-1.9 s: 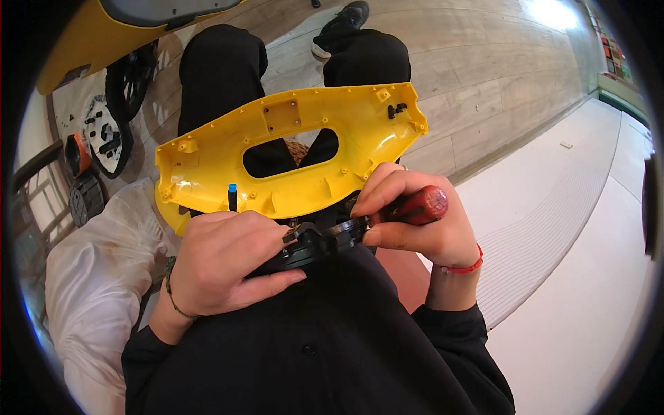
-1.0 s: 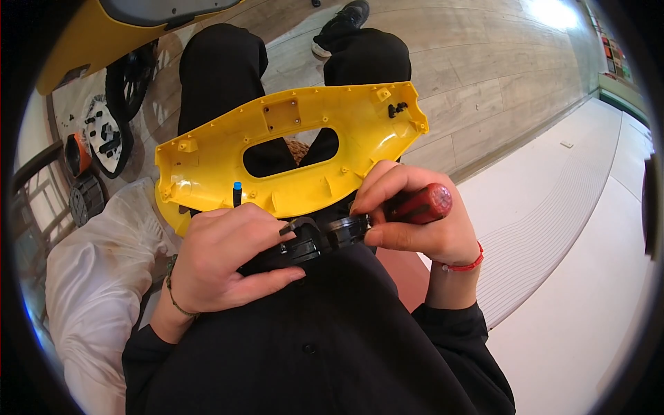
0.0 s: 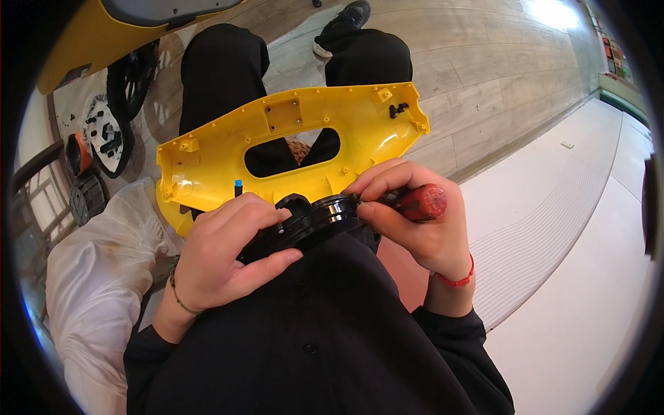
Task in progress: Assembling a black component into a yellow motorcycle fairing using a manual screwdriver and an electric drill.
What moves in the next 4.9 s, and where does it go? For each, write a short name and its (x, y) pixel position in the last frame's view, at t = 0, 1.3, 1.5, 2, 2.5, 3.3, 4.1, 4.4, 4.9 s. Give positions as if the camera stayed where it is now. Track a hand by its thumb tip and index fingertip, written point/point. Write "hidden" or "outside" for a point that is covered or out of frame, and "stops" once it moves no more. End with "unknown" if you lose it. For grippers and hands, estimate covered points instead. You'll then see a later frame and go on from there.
black oval display unit with blue-tipped cable: (301, 226) (343, 193) (346, 193) (342, 191) (340, 193) (342, 194) (341, 210) (342, 220) (333, 222)
red-handled screwdriver: (415, 203) (421, 250) (430, 249) (425, 247) (422, 249) (429, 251) (455, 223) (457, 202) (456, 203)
small silver screw: hidden (353, 238) (357, 241) (353, 239) (353, 240) (359, 242) (394, 205) (399, 190) (398, 192)
left hand: (293, 259)/(281, 220) (323, 250)/(336, 231) (321, 250)/(334, 234) (322, 248)/(332, 231) (322, 248)/(331, 231) (325, 250)/(332, 236) (315, 260)/(321, 245) (314, 266)/(323, 251) (308, 270)/(327, 262)
right hand: (364, 215)/(370, 200) (366, 252)/(369, 235) (364, 255)/(373, 232) (357, 252)/(366, 229) (364, 253)/(367, 235) (362, 253)/(371, 233) (391, 224)/(402, 208) (400, 203)/(407, 186) (395, 210)/(408, 191)

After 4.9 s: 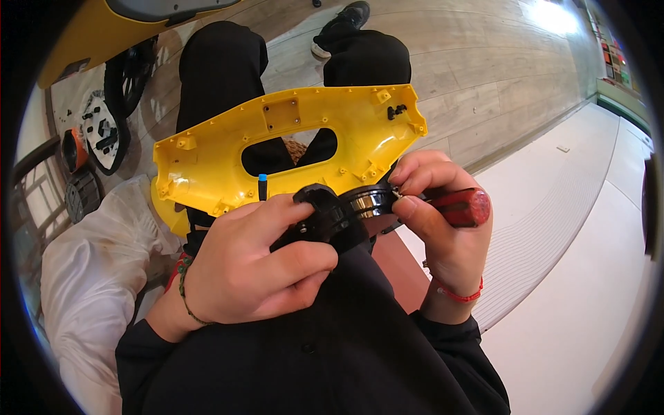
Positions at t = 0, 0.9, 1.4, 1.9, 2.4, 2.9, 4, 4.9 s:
black oval display unit with blue-tipped cable: (332, 223) (333, 234) (331, 245) (340, 243) (337, 263) (329, 260) (319, 243) (294, 214)
red-handled screwdriver: (454, 205) (449, 209) (448, 219) (434, 202) (433, 197) (423, 198) (412, 206) (542, 222)
small silver screw: (397, 194) (398, 212) (396, 225) hidden hidden hidden hidden hidden
left hand: (306, 271)/(326, 262) (302, 277)/(328, 269) (302, 282)/(315, 274) (315, 287)/(330, 277) (207, 188)/(208, 180) (164, 178)/(161, 173) (332, 271)/(340, 217) (313, 235)/(308, 194)
right hand: (394, 212)/(407, 194) (395, 224)/(403, 191) (393, 239)/(389, 210) (392, 225)/(384, 204) (402, 226)/(395, 207) (390, 230)/(383, 213) (373, 232)/(364, 215) (617, 272)/(595, 194)

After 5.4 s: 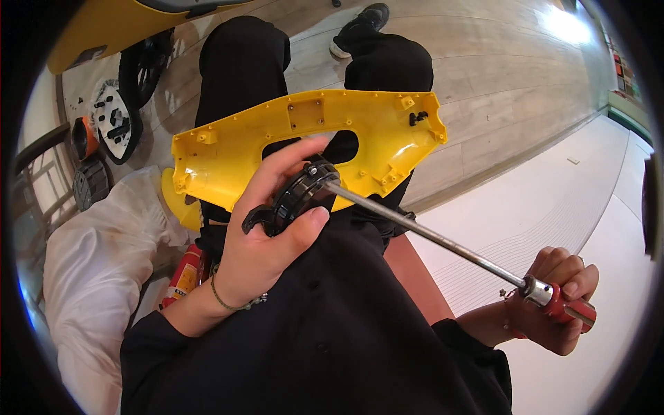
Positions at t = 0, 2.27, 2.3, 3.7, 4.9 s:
black oval display unit with blue-tipped cable: (299, 197) (265, 180) (264, 179) (285, 190) (291, 187)
red-handled screwdriver: (508, 278) (450, 220) (450, 221) (450, 225) (449, 236)
small silver screw: (312, 171) (278, 145) (277, 145) (301, 162) (308, 157)
left hand: (323, 217)/(309, 136) (297, 188)/(294, 139) (298, 188)/(294, 137) (312, 210)/(309, 152) (311, 209)/(318, 145)
right hand: (561, 337)/(563, 291) (517, 279)/(535, 239) (509, 281)/(535, 238) (503, 266)/(517, 246) (491, 272)/(507, 246)

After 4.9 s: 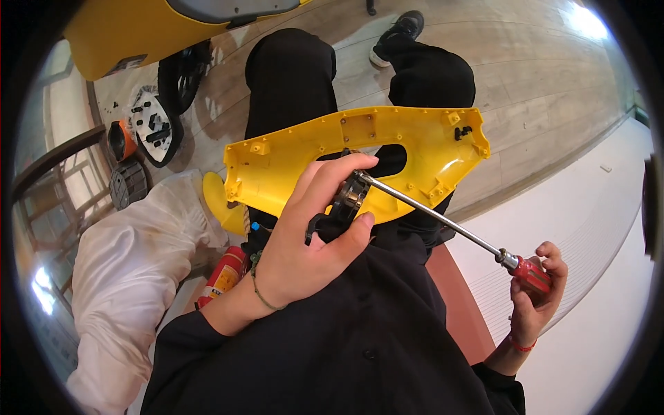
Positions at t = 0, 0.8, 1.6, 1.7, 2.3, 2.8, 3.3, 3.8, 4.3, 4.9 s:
black oval display unit with blue-tipped cable: (345, 202) (330, 210) (322, 204) (319, 201) (310, 201) (304, 213) (298, 212) (294, 216) (309, 217) (288, 202)
red-handled screwdriver: (488, 247) (484, 255) (470, 243) (468, 238) (464, 253) (458, 259) (452, 263) (443, 257) (453, 262) (447, 249)
small silver screw: (362, 174) (344, 183) (336, 174) (331, 172) (328, 185) hidden hidden hidden hidden hidden
left hand: (364, 222)/(371, 163) (342, 235)/(356, 165) (329, 220)/(342, 153) (327, 221)/(339, 154) (322, 219)/(317, 148) (317, 231)/(296, 211) (311, 227)/(286, 218) (310, 228)/(284, 216) (321, 226)/(302, 212) (298, 211)/(296, 155)
right hand: (524, 283)/(540, 257) (543, 288)/(535, 270) (522, 277)/(529, 258) (514, 272)/(524, 256) (493, 288)/(517, 267) (486, 285)/(508, 265) (489, 294)/(503, 266) (494, 273)/(490, 261) (516, 278)/(493, 272) (501, 269)/(508, 255)

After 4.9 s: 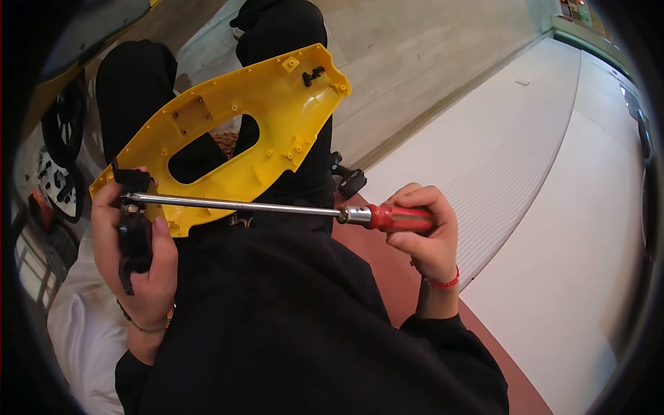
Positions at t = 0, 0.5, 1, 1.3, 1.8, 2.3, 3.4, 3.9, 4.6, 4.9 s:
black oval display unit with blue-tipped cable: (135, 226) (150, 219) (137, 238) (144, 227) (135, 233) (133, 241) (144, 219) (187, 216) (242, 185) (222, 173)
red-handled screwdriver: (327, 212) (342, 219) (423, 144) (375, 183) (342, 196) (340, 194) (352, 196) hidden hidden hidden
left hand: (149, 230)/(124, 176) (171, 225)/(134, 216) (70, 188)/(129, 157) (81, 177)/(129, 153) (82, 182)/(116, 156) (78, 192)/(112, 166) (72, 186)/(115, 146) (272, 259)/(269, 224) (145, 221)/(142, 208) (175, 206)/(168, 185)
right hand: (401, 216)/(406, 197) (387, 254)/(382, 218) (418, 177)/(401, 157) (365, 189)/(363, 191) (326, 200)/(328, 207) (322, 197)/(323, 203) (370, 159)/(366, 170) (302, 254)/(248, 225) (285, 175)/(276, 140) (252, 159)/(248, 141)

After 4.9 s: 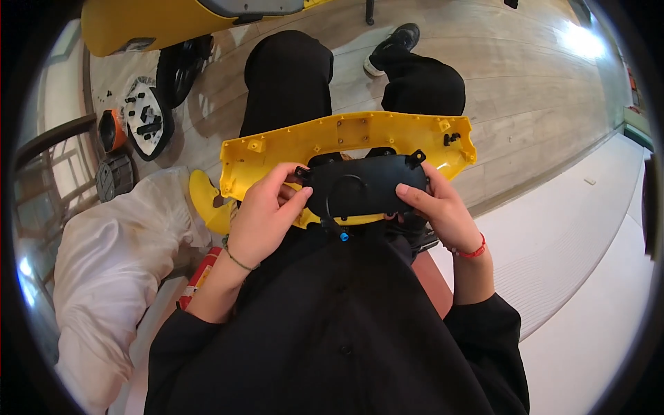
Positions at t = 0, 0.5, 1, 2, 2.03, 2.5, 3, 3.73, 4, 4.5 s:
black oval display unit with blue-tipped cable: (365, 187) (355, 172) (352, 175) (361, 188) (350, 184) (374, 192) (359, 182) (358, 174) stops
left hand: (306, 195)/(305, 175) (301, 179)/(299, 160) (306, 181)/(302, 164) (372, 245)/(371, 198) (369, 241)/(367, 195) (291, 193)/(300, 164) (317, 176)/(313, 169) (318, 164)/(309, 159) (316, 164)/(305, 164) (313, 163)/(304, 162)
right hand: (400, 186)/(393, 171) (389, 176)/(411, 157) (390, 173)/(411, 151) (417, 194)/(420, 135) (413, 205)/(413, 145) (430, 203)/(425, 174) (400, 172)/(405, 149) (403, 180)/(410, 159) stops

